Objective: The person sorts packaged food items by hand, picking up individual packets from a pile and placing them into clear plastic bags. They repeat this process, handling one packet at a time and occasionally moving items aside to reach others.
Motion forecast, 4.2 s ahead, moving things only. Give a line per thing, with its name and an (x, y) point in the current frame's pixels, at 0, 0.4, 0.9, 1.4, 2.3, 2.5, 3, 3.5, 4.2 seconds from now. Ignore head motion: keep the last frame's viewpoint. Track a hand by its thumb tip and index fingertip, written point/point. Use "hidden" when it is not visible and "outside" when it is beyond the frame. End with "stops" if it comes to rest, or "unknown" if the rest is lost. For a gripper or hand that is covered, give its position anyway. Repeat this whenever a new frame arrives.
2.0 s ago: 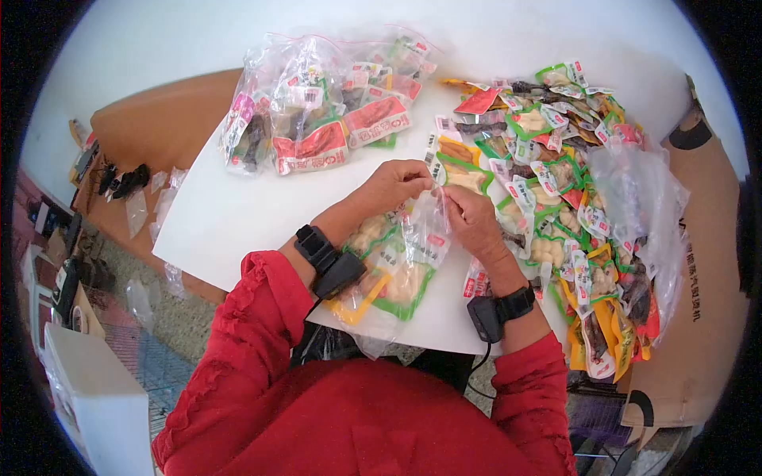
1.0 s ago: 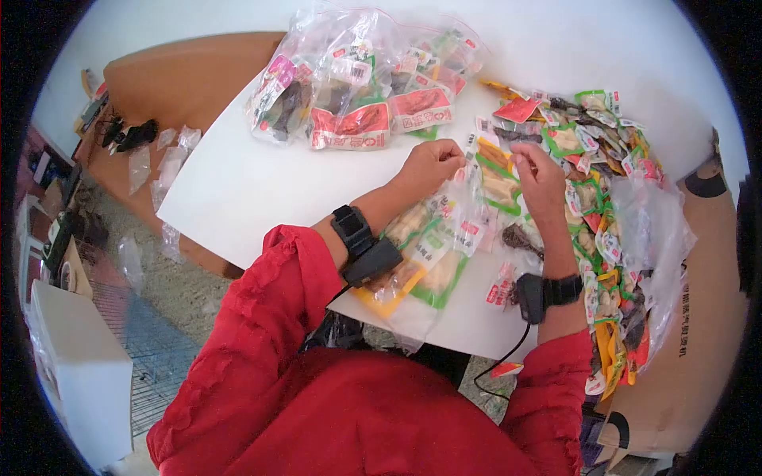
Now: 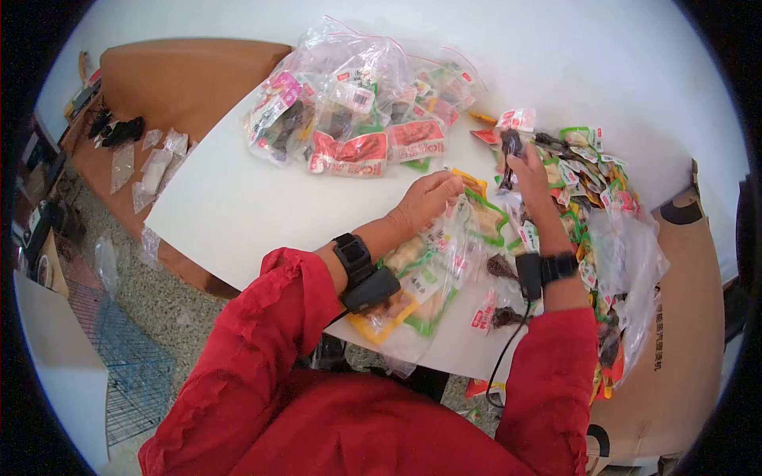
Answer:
clear plastic bag with food packets: (423, 274) (411, 298) (414, 306) stops
clear duck leg packet with white label: (512, 149) (481, 228) (484, 253) (481, 267) (479, 270) (478, 270) (481, 269) stops
left hand: (461, 184)/(462, 196) (474, 210)/(475, 218) (482, 221)/(484, 222) (486, 237)/(483, 241) (478, 246)/(482, 243) (470, 241)/(476, 241) (476, 219)/(476, 236) (484, 246)/(485, 241) (480, 252)/(488, 240)
right hand: (507, 160)/(510, 150) (494, 232)/(482, 221) (504, 225)/(497, 213) (504, 236)/(496, 224) (501, 235)/(495, 227) (502, 234)/(496, 228) stops

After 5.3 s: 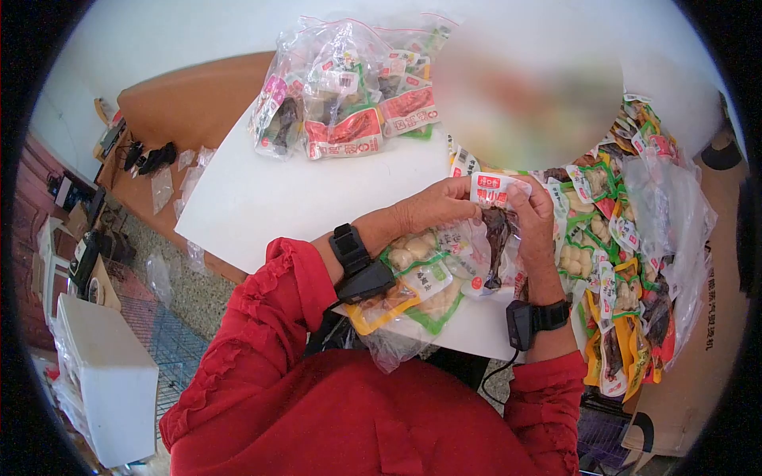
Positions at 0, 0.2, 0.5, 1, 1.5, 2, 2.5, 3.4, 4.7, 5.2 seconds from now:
clear duck leg packet with white label: (497, 231) (496, 231) (497, 231) (496, 231) (496, 231) (496, 232) (493, 213) (501, 203) stops
left hand: (483, 214)/(493, 200) (482, 215)/(494, 200) (482, 214)/(494, 200) (481, 215)/(493, 201) (482, 215)/(494, 201) (480, 215)/(493, 201) (479, 190)/(488, 180) (490, 215)/(491, 221) (485, 229)/(488, 228) (479, 226)/(486, 228)

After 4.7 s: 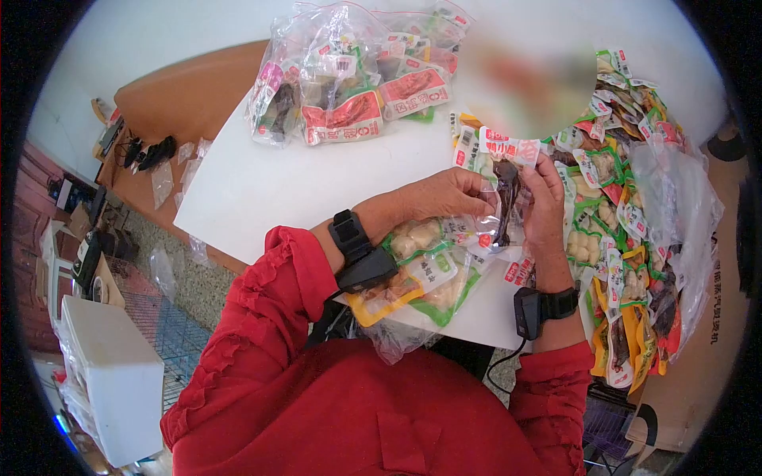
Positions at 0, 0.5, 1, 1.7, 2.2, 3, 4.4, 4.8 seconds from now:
clear plastic bag with food packets: (421, 270) (421, 270) (420, 269) (423, 267) (421, 276) (439, 260) (434, 245) (439, 248)
clear duck leg packet with white label: (507, 189) (505, 189) (506, 193) (504, 190) (490, 225) (537, 157) (421, 249) (429, 258)
left hand: (491, 214)/(494, 213) (485, 211)/(492, 213) (494, 184)/(489, 204) (488, 172)/(496, 177) (500, 197)/(502, 202) (496, 183)/(493, 180) (470, 169)/(469, 178) (475, 170)/(474, 180)
right hand: (529, 167)/(521, 154) (527, 168)/(520, 155) (543, 163)/(528, 158) (533, 166)/(517, 151) (499, 183)/(494, 181) (583, 162)/(583, 149) (544, 162)/(539, 159) (534, 167)/(529, 164)

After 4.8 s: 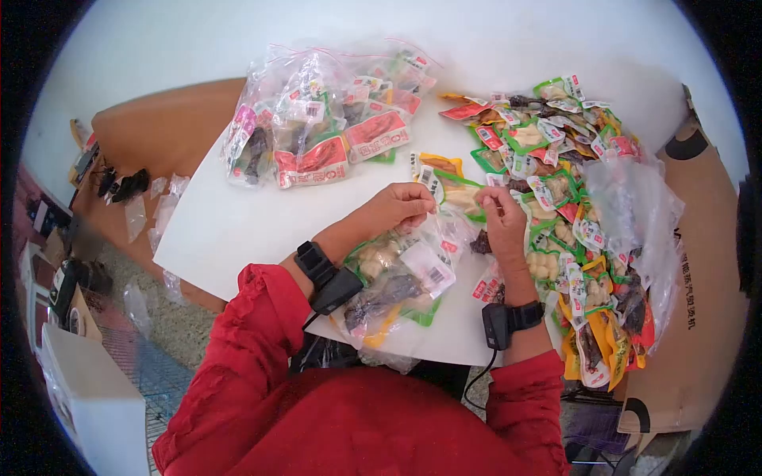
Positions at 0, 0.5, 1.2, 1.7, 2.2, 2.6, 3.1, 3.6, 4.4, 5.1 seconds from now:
clear plastic bag with food packets: (405, 280) (404, 276) (400, 276) (404, 273) (396, 282) (397, 292) (402, 287) (412, 287) (404, 299) (399, 301)
red and white snack packet: (464, 111) (464, 111) (464, 111) (457, 111) (474, 123) (449, 191) (425, 165) (457, 194) (453, 212) (448, 218)
left hand: (433, 207)/(433, 216) (428, 198)/(428, 206) (427, 196)/(427, 204) (427, 198)/(429, 206) (415, 174)/(425, 190) (435, 197)/(447, 194) (416, 175)/(421, 169) (434, 195)/(440, 198) (443, 206)/(449, 200) (436, 207)/(444, 190)
right hand: (489, 198)/(484, 196) (477, 206)/(475, 201) (468, 167)/(463, 156) (466, 129)/(460, 118) (512, 98)/(497, 103) (484, 185)/(475, 174) (436, 201)/(431, 189) (507, 183)/(502, 177) (475, 189)/(463, 184) (463, 195)/(452, 186)

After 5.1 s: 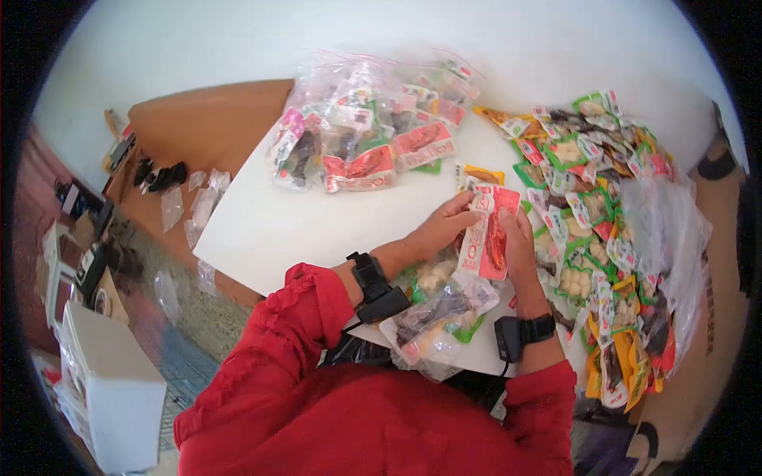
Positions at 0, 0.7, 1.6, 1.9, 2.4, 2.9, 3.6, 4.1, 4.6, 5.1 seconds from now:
red and white snack packet: (489, 231) (489, 231) (491, 233) (491, 231) (493, 230) (513, 216) stops
left hand: (479, 220)/(488, 204) (475, 213)/(486, 213) (477, 227)/(487, 215) (482, 230)/(491, 211) (478, 236)/(492, 209) (482, 247)/(498, 221) (480, 249)/(499, 234) (481, 247)/(497, 233) (487, 247)/(500, 233) (487, 246)/(497, 233)
right hand: (505, 210)/(496, 201) (498, 214)/(491, 199) (501, 216)/(491, 200) (502, 215)/(493, 200) (504, 212)/(495, 200) (528, 203)/(525, 192) stops

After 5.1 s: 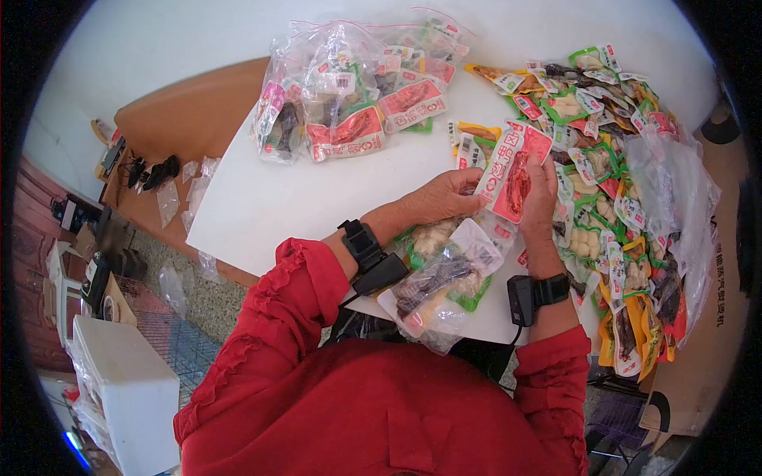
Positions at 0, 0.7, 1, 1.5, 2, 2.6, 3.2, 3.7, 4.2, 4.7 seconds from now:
red and white snack packet: (513, 171) (511, 172) (510, 172) (508, 172) (493, 158) (490, 169) (519, 142) stops
left hand: (487, 205)/(498, 191) (484, 191)/(480, 200) (481, 185)/(474, 198) (483, 187)/(475, 200) (475, 172)/(480, 182) (470, 178)/(477, 179) (472, 163)/(477, 167) (474, 166)/(476, 175) stops
right hand: (534, 157)/(527, 146) (541, 161)/(540, 154) (537, 161)/(533, 150) (536, 159)/(527, 148) (535, 157)/(518, 145) (513, 163)/(513, 139) (523, 157)/(521, 149) (538, 154)/(525, 146) (534, 154)/(522, 151) (529, 159)/(521, 145)

